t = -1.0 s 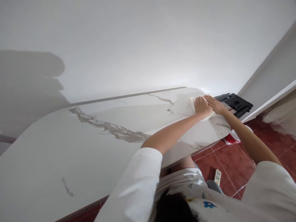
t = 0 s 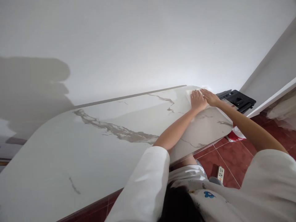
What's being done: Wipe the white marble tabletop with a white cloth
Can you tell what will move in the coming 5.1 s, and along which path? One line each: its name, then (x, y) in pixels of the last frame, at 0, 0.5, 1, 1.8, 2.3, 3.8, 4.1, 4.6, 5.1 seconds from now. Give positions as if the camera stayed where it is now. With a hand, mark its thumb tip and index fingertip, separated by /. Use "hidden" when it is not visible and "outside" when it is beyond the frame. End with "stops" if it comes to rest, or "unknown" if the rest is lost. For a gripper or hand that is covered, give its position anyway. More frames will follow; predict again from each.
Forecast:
white cloth: (198, 99) (207, 128) (139, 162) (37, 165) (71, 117) (89, 160) (98, 121) (101, 108) (80, 160)
left hand: (203, 97)/(198, 90) (214, 129)/(208, 116) (132, 169)/(133, 146) (14, 173)/(32, 150) (59, 117)/(66, 107) (78, 165)/(82, 147) (91, 122)/(93, 113) (95, 110)/(94, 101) (68, 166)/(74, 145)
right hand: (203, 96)/(199, 90) (214, 125)/(209, 114) (135, 163)/(132, 142) (18, 170)/(35, 148) (59, 118)/(68, 107) (80, 167)/(82, 148) (95, 121)/(95, 112) (99, 109)/(102, 100) (72, 167)/(80, 146)

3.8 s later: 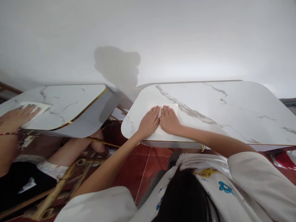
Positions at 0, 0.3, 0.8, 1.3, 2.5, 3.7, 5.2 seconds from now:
white cloth: (163, 117) (167, 95) (169, 87) (160, 114) (183, 94) (183, 125) (195, 85)
left hand: (158, 117)/(161, 108) (164, 95)/(165, 89) (166, 87)/(166, 81) (156, 115)/(158, 105) (181, 94)/(182, 87) (180, 123)/(180, 113) (195, 85)/(195, 79)
right hand: (161, 118)/(162, 108) (167, 94)/(167, 89) (169, 87)/(171, 81) (157, 116)/(161, 106) (185, 93)/(185, 87) (184, 125)/(184, 113) (199, 84)/(198, 79)

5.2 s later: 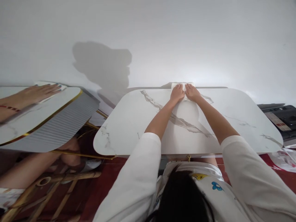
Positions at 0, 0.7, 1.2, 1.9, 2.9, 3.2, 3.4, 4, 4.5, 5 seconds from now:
white cloth: (183, 91) (185, 137) (215, 134) (197, 91) (211, 135) (229, 134) (224, 122) (207, 90) (212, 105) (225, 134)
left hand: (182, 91)/(183, 85) (183, 142)/(185, 127) (218, 137)/(215, 123) (198, 92)/(197, 86) (215, 140)/(211, 125) (233, 137)/(229, 123) (225, 125)/(223, 113) (211, 91)/(209, 85) (215, 108)/(213, 99) (233, 138)/(228, 123)
right hand: (186, 91)/(186, 85) (188, 141)/(186, 127) (221, 136)/(217, 122) (201, 92)/(200, 86) (217, 140)/(213, 126) (235, 137)/(231, 122) (227, 125)/(225, 113) (214, 91)/(211, 85) (217, 108)/(215, 99) (233, 137)/(229, 122)

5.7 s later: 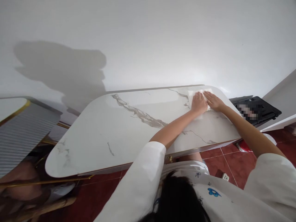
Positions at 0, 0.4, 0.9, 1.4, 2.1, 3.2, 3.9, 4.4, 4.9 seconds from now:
white cloth: (201, 100) (192, 89) (199, 101) (205, 127) (209, 101) (216, 114) (219, 117) stops
left hand: (205, 101)/(202, 93) (197, 91)/(194, 84) (204, 103)/(199, 95) (211, 134)/(206, 119) (216, 104)/(211, 94) (220, 126)/(217, 113) (210, 130)/(212, 119) (202, 126)/(207, 124) (205, 122)/(207, 125)
right hand: (206, 100)/(202, 93) (198, 90)/(195, 84) (204, 102)/(201, 94) (212, 130)/(206, 117) (216, 101)/(212, 94) (223, 115)/(217, 107) (234, 122)/(233, 114) unknown

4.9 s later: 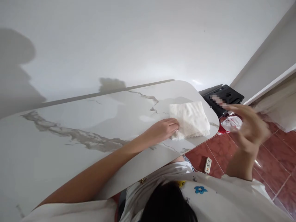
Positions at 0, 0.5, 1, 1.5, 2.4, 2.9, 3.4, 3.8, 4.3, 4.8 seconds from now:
white cloth: (189, 120) (190, 125) (189, 117) (185, 116) (168, 111) (169, 125) (172, 119) (169, 116) (158, 124) (161, 126)
left hand: (176, 130)/(179, 132) (181, 120)/(182, 124) (183, 113)/(185, 104) (177, 124)/(171, 125) (165, 129)/(168, 132) (135, 110)/(138, 115) (136, 120)/(125, 128) (133, 113)/(128, 103) (84, 120)/(47, 89) (151, 110)/(154, 103)
right hand: (261, 176)/(267, 166) (209, 118)/(205, 116) (192, 111)/(188, 99) (195, 119)/(198, 113) (191, 106)/(186, 106) unknown

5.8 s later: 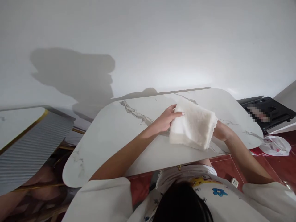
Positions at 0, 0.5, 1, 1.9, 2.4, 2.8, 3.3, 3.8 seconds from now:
white cloth: (192, 125) (195, 122) (189, 125) (187, 122) (175, 120) (171, 115) (174, 118) (133, 144)
left hand: (187, 115)/(183, 106) (184, 111)/(182, 107) (180, 111)/(177, 103) (178, 118)/(176, 118) (164, 116)/(159, 120) (160, 106)/(161, 101) (170, 121)/(173, 113) (129, 156)/(131, 140)
right hand: (205, 122)/(199, 121) (203, 111)/(205, 120) (200, 115)/(198, 111) (195, 108)/(196, 104) (192, 108)/(184, 107) (169, 128)/(169, 120) (178, 122)/(180, 115) (134, 157)/(136, 142)

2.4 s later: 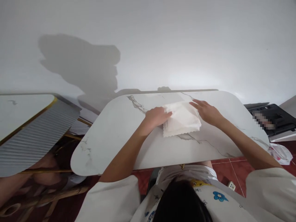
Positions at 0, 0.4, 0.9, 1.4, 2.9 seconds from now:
white cloth: (182, 119) (179, 114) (181, 117) (140, 139) (120, 100)
left hand: (172, 114)/(166, 118) (169, 104)/(170, 99) (177, 120)/(180, 112) (135, 151)/(137, 135) (133, 101)/(131, 96)
right hand: (200, 109)/(192, 107) (176, 126)/(176, 119) (184, 122)/(186, 114) (140, 152)/(142, 137) (139, 96)/(140, 95)

